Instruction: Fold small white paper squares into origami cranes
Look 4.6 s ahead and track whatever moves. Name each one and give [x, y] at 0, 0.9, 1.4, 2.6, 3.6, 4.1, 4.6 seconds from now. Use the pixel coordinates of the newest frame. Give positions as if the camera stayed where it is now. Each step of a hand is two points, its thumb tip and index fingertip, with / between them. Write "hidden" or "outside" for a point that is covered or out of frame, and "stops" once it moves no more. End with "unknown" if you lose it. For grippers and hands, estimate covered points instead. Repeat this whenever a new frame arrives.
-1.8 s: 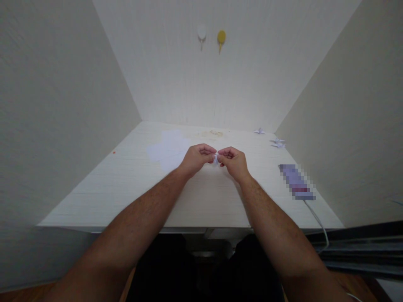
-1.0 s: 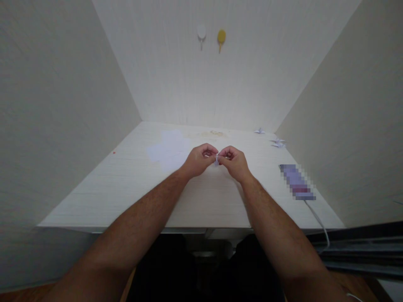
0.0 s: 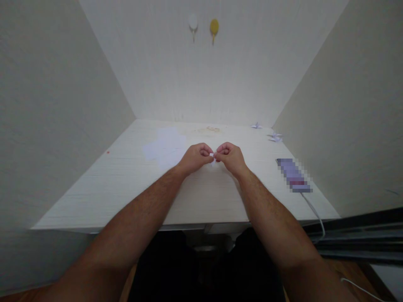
small white folded paper: [212, 157] [210, 156] [210, 149] stops
left hand: [214, 160]/[211, 155] [211, 152]/[209, 151] [213, 153]/[209, 152] [215, 153]/[211, 155] [218, 157]/[213, 157] [216, 155]/[212, 156] [217, 153]/[211, 153]

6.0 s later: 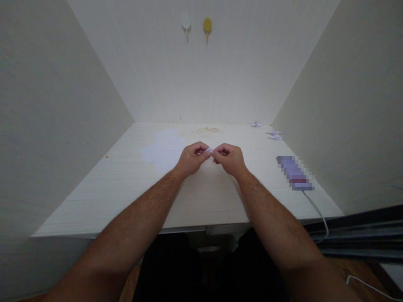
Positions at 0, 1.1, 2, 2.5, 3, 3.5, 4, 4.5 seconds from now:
right hand: [211, 153]/[214, 155] [213, 152]/[214, 155] [214, 151]/[216, 154] [212, 152]/[214, 147] [213, 149]/[215, 148] [211, 151]/[215, 149] [214, 148]/[217, 149] [214, 152]/[213, 149]

